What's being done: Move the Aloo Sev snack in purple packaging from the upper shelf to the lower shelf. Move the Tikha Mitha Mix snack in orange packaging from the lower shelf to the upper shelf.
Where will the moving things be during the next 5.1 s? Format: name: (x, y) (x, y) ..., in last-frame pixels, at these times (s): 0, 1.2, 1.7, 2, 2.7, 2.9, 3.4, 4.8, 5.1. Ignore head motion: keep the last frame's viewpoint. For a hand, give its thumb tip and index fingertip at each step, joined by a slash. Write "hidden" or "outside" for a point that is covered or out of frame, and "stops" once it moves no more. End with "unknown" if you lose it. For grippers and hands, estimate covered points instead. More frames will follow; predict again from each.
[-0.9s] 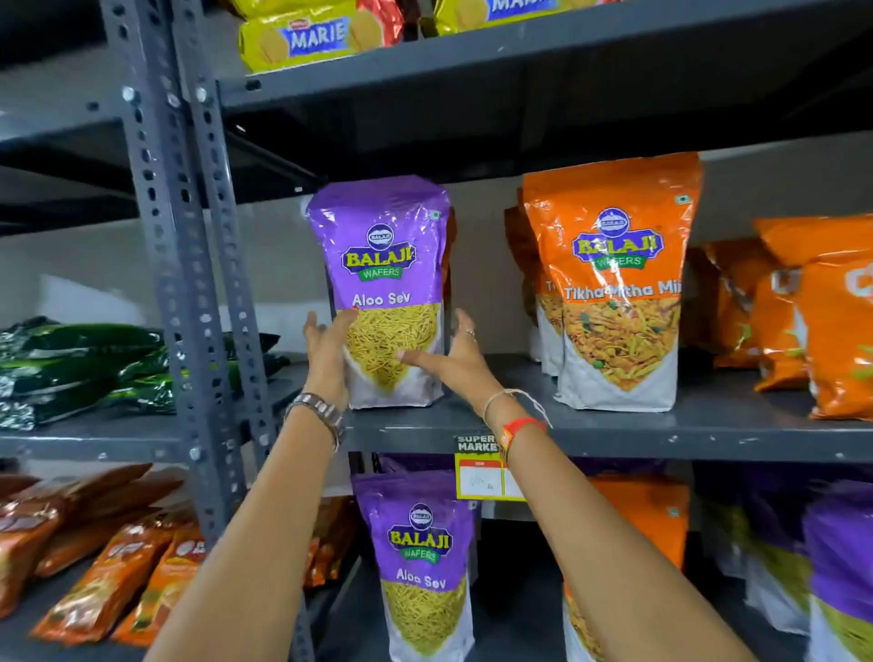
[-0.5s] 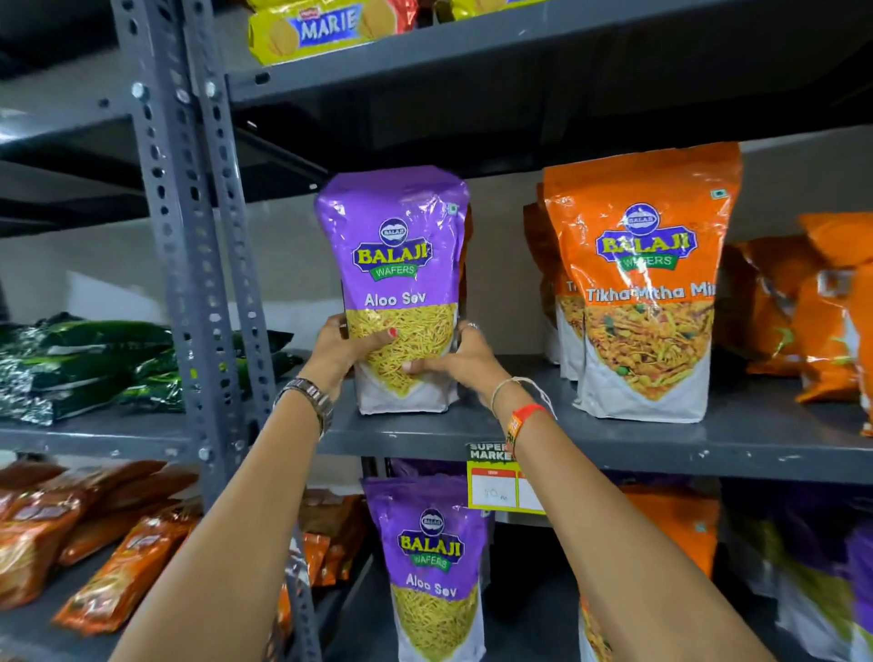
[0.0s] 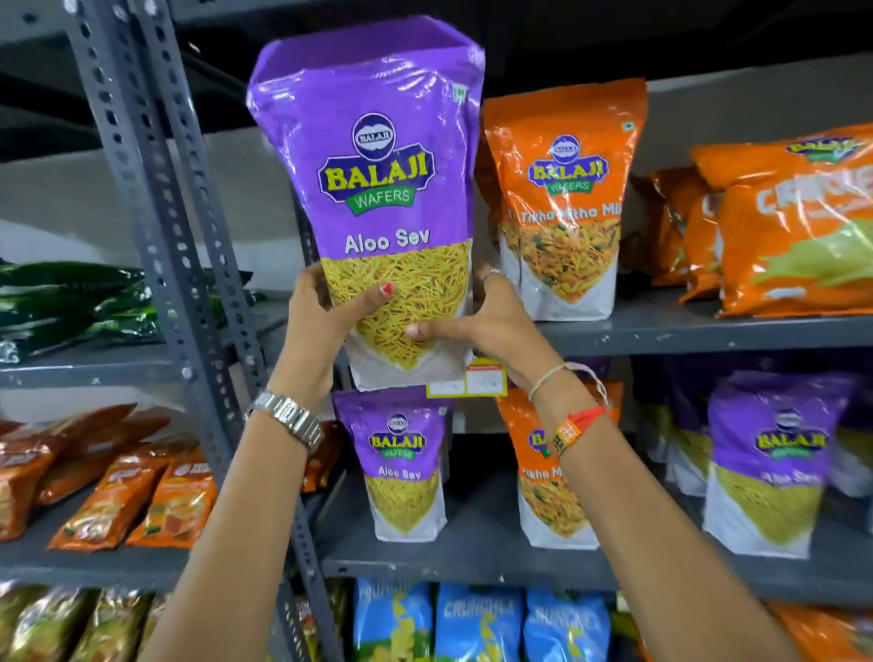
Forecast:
purple Aloo Sev snack bag: (382, 218) (464, 477) stops
orange Tikha Mitha Mix snack bag: (546, 467) (546, 467) (546, 467) (546, 467) (586, 456) (601, 462) (589, 372) (355, 223) (361, 241)
left hand: (388, 291)/(347, 261) (479, 525)/(436, 490) (490, 513)/(437, 492) (584, 526)/(545, 495) (593, 507)/(553, 494) (604, 518)/(569, 505) (592, 445)/(560, 430) (350, 261)/(329, 269) (322, 283)/(304, 276)
right hand: (401, 327)/(436, 283) (486, 545)/(505, 494) (560, 522)/(570, 505) (574, 513)/(618, 483) (596, 518)/(615, 491) (610, 531)/(635, 503) (601, 475)/(632, 428) (362, 275)/(400, 266) (406, 308)/(434, 277)

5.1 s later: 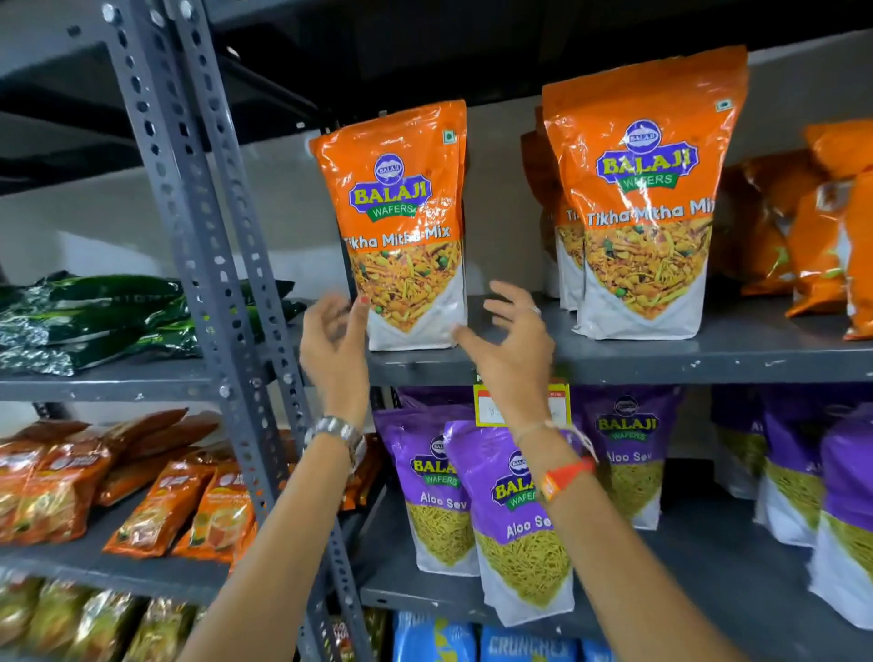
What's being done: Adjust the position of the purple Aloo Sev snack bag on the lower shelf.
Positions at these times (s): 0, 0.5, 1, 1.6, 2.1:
purple Aloo Sev snack bag: (516, 521) (516, 521) (527, 511) (643, 491) (648, 496)
left hand: (361, 299)/(342, 292) (480, 527)/(466, 518) (499, 533)/(490, 520) (605, 505)/(610, 503) (601, 508)/(605, 506)
right hand: (454, 327)/(486, 291) (538, 541)/(582, 494) (540, 566)/(563, 523) (651, 552)/(683, 524) (666, 537)/(696, 522)

